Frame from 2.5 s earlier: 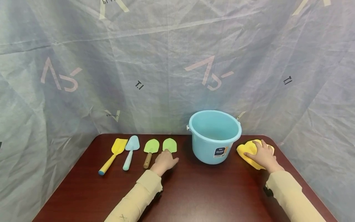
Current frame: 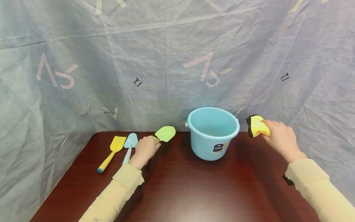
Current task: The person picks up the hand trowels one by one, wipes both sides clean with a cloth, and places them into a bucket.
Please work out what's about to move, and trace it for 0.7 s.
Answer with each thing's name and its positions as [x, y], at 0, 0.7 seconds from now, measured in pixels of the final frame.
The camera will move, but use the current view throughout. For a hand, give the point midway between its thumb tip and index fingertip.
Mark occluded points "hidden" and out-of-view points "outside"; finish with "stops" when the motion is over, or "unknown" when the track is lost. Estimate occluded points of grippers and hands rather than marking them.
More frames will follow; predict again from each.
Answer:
green trowel with wooden handle: [164, 134] [172, 133]
yellow cloth with dark edging: [258, 126] [255, 116]
right hand: [264, 129] [263, 119]

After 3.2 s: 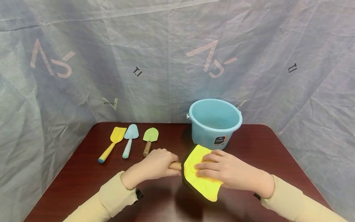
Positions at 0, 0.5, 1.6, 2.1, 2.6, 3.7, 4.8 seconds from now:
green trowel with wooden handle: [186, 169] [186, 170] [186, 168] [181, 164] [180, 163] [186, 162] [169, 162]
yellow cloth with dark edging: [204, 172] [204, 173] [214, 172] [218, 171] [226, 169] [218, 150] [194, 166]
left hand: [178, 174] [177, 175] [167, 172] [161, 169] [157, 169] [165, 168] [171, 168]
right hand: [203, 174] [206, 176] [217, 173] [220, 170] [228, 169] [221, 148] [195, 167]

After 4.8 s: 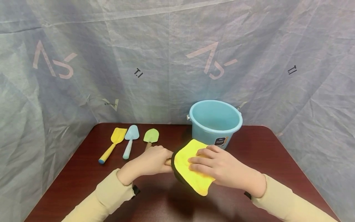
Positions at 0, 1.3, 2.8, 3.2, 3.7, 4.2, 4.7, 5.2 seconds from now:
green trowel with wooden handle: [169, 162] [181, 165] [185, 162] [183, 163] [179, 160] [178, 160] [182, 160] [181, 161]
yellow cloth with dark edging: [195, 166] [204, 167] [222, 165] [225, 164] [228, 162] [230, 157] [223, 156] [211, 160]
left hand: [172, 169] [174, 171] [165, 167] [163, 168] [158, 166] [158, 166] [161, 166] [163, 164]
right hand: [195, 168] [205, 170] [225, 167] [228, 168] [233, 165] [232, 159] [224, 158] [214, 161]

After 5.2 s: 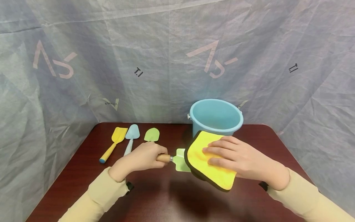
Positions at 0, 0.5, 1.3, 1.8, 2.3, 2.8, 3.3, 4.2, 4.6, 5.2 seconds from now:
green trowel with wooden handle: [182, 160] [178, 159] [172, 160] [174, 161] [184, 162] [185, 162] [184, 164] [179, 164] [173, 161] [175, 153]
yellow cloth with dark edging: [212, 160] [205, 158] [198, 162] [200, 164] [204, 164] [209, 164] [214, 164] [221, 167] [227, 165] [232, 163]
left hand: [163, 163] [168, 162] [169, 163] [172, 165] [172, 165] [171, 165] [165, 166] [157, 168] [151, 166] [150, 160]
right hand: [214, 161] [205, 159] [199, 166] [204, 166] [208, 167] [213, 166] [219, 166] [227, 169] [233, 169] [229, 161]

